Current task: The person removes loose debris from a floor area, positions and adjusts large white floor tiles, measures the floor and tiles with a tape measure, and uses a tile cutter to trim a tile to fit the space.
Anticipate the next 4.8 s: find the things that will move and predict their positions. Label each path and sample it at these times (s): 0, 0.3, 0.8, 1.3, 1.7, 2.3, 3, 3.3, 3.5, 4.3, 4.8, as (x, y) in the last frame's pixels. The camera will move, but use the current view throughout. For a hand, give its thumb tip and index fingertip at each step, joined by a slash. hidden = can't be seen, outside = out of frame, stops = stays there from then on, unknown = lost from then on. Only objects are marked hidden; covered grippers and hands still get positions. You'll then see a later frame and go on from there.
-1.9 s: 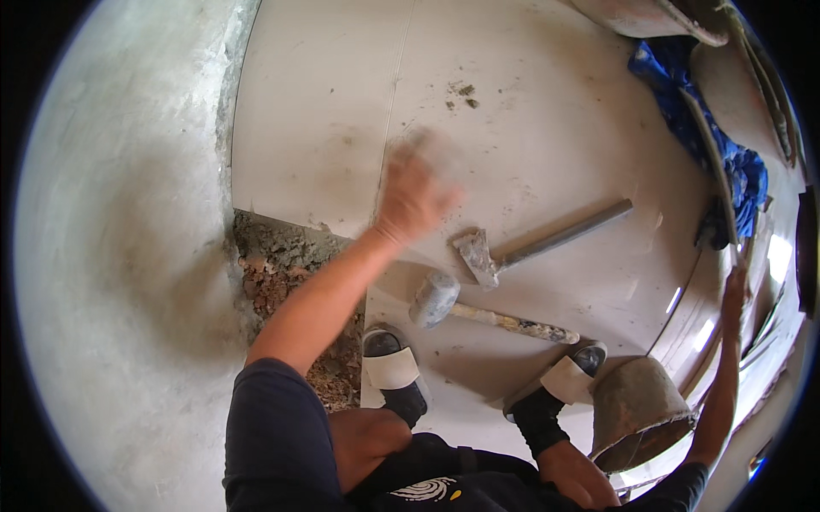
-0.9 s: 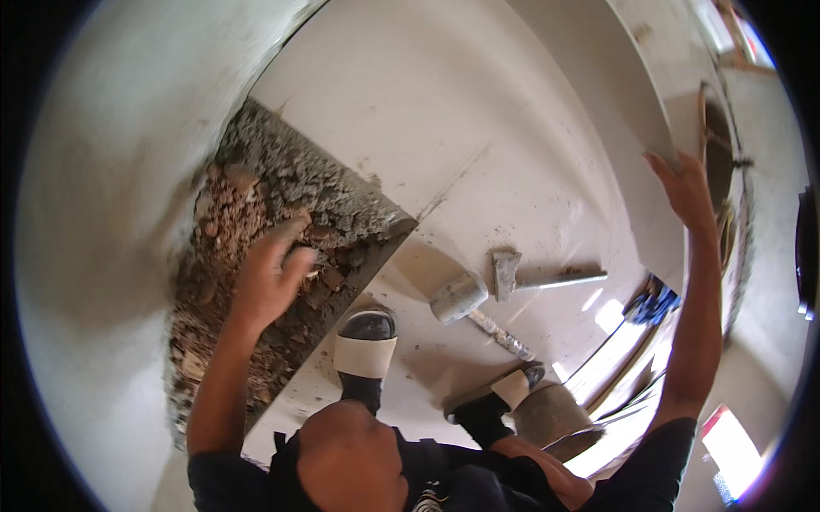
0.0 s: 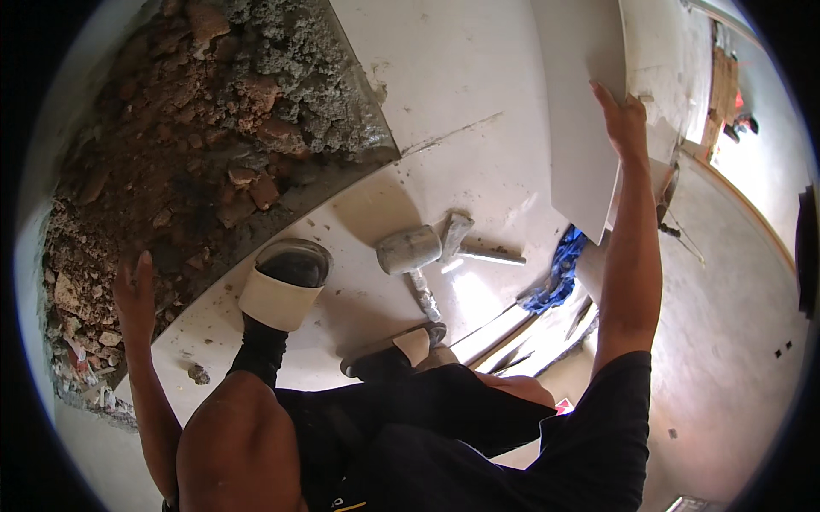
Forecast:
narrow white tile offcut: (583, 102) (577, 106) (576, 103) (552, 105) (572, 88) (580, 63) (543, 63) (570, 141) (590, 226) (532, 281) (518, 266)
left hand: (141, 257)/(133, 245) (146, 239)/(134, 229) (139, 244)/(127, 234) (177, 304)/(144, 302) (176, 314)/(144, 306) (176, 317)/(148, 305) (180, 310)/(147, 307) (169, 300)/(138, 299) unknown
right hand: (595, 84)/(600, 85) (588, 82)/(594, 85) (588, 81)/(594, 84) (558, 99)/(574, 99) (549, 97)/(573, 97) (552, 85)/(575, 88) (535, 84)/(549, 81) (592, 179)/(598, 170) (598, 288)/(600, 279) (513, 318)/(514, 319) (487, 301)/(503, 298)

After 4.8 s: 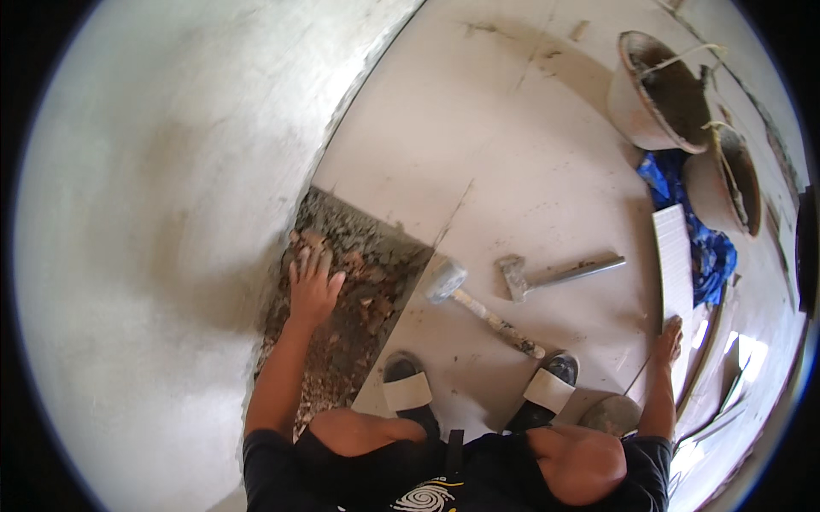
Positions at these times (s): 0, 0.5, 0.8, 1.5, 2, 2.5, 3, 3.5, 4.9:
rubber mallet with wooden handle: (474, 306) (474, 306) (474, 306) (365, 142) (370, 140) (392, 147) (403, 66) (421, 59) (489, 146)
left hand: (340, 275)/(325, 252) (339, 228)/(322, 214) (349, 186)/(326, 172) (368, 187)/(333, 167) (366, 188)/(332, 168) (367, 188)/(333, 168) (391, 173)/(362, 144) (402, 153)/(378, 121) (413, 180)/(399, 141)
right hand: (664, 331)/(678, 318) (647, 332)/(661, 313) (530, 358)/(537, 330) (391, 188)/(409, 188) (408, 190)/(425, 192) (429, 193)/(450, 200) (427, 119)/(449, 128) (436, 98)/(457, 110) (527, 206)/(548, 215)

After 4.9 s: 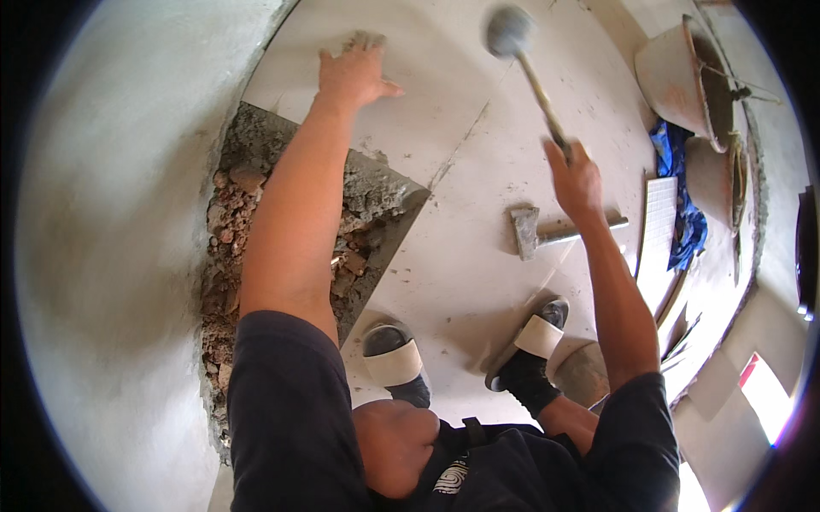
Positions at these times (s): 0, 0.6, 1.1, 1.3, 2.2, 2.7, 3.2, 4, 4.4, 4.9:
rubber mallet with wooden handle: (528, 70) (625, 230) (589, 287) stops
hatchet with dark metal handle: (557, 234) (557, 234) (557, 234) (557, 234) (557, 234) (532, 238) (570, 205) (307, 194) (341, 253) (290, 297)
left hand: (395, 93)/(379, 38) (325, 323)/(323, 317) (256, 188)/(248, 178) (245, 190)/(238, 184) (290, 317)/(271, 315) (303, 364)/(289, 362) (309, 365)/(294, 363) (316, 389)/(304, 387) (313, 379)/(302, 374) (318, 381)/(327, 371)
right hand: (550, 149)/(565, 162) (609, 264)/(618, 271) (617, 251)/(629, 240) (600, 247)/(612, 224) (596, 248)/(611, 226) (555, 243)/(557, 225) (562, 209)/(564, 204) (351, 225)/(348, 183) (393, 259)/(387, 223) (347, 297)/(331, 264)

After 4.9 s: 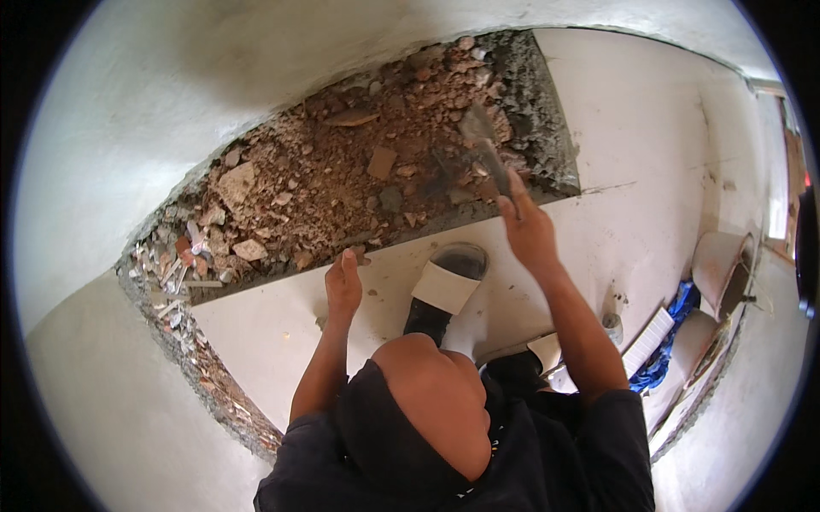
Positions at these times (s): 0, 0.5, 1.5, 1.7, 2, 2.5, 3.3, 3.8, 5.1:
hatchet with dark metal handle: (491, 156) (395, 159) (414, 216) (406, 194) (374, 116) (393, 112) (667, 333) (635, 352) (643, 383)
left hand: (353, 253)/(359, 254) (347, 276)/(351, 274) (347, 273)/(344, 276) (353, 266)/(349, 271) (349, 264)/(346, 271) (358, 239)/(349, 257) (450, 184)/(444, 171) (479, 221)/(472, 188) outside
right hand: (498, 201)/(508, 171) (425, 200)/(427, 163) (453, 228)/(450, 199) (440, 222)/(439, 190) (394, 149)/(399, 123) (413, 154)/(418, 128) (643, 352)/(646, 355) (602, 360)/(599, 367) (598, 505)/(594, 502)

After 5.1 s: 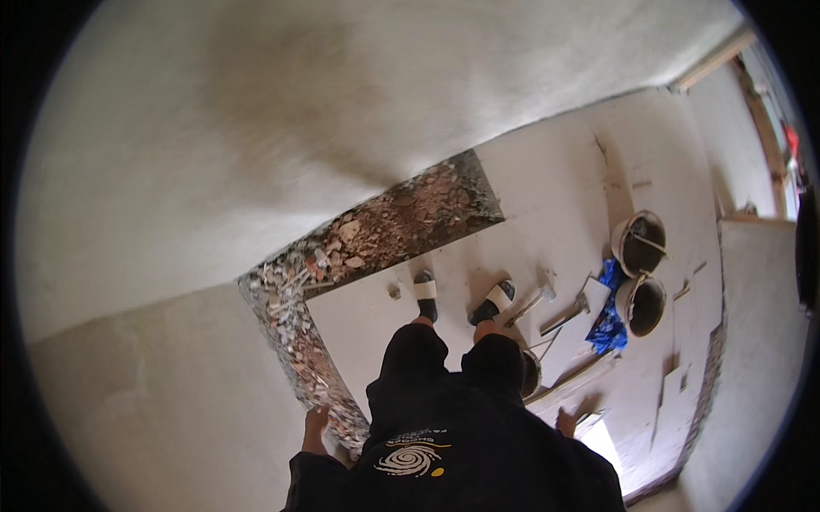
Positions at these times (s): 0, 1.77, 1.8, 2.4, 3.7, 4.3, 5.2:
left hand: (329, 403)/(322, 406) (448, 452)/(453, 449) (432, 455)/(439, 452) (496, 441)/(510, 432) (478, 482)/(486, 473) (498, 505)/(503, 498) outside
right hand: (560, 413)/(560, 414) (407, 259)/(430, 251) (392, 266)/(416, 257) (286, 318)/(296, 306) (319, 484)/(316, 477) (357, 507)/(354, 500) outside

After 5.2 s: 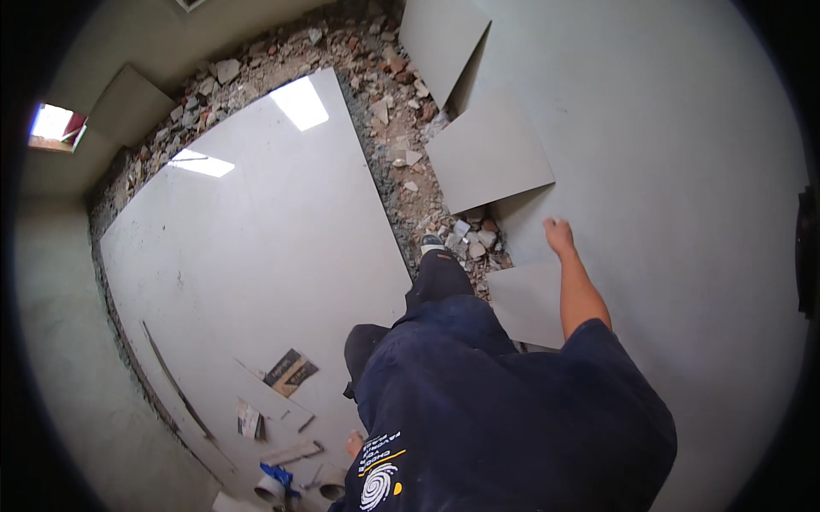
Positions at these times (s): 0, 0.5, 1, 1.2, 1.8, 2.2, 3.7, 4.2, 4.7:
large white rectangular tile: (487, 154) (489, 154) (489, 156) (488, 157) (476, 169) (470, 180) (398, 481) (417, 506) outside
left hand: (349, 433)/(357, 439) (404, 469)/(415, 473) (420, 464)/(424, 471) (417, 458)/(427, 463) (363, 459)/(370, 463) (287, 408)/(287, 411) (484, 491)/(485, 474) outside/(485, 508) outside
right hand: (544, 219)/(548, 220) (534, 160)/(546, 154) (534, 159)/(547, 157) (531, 159)/(546, 158) (505, 170)/(517, 174) (485, 188)/(498, 195) outside outside outside

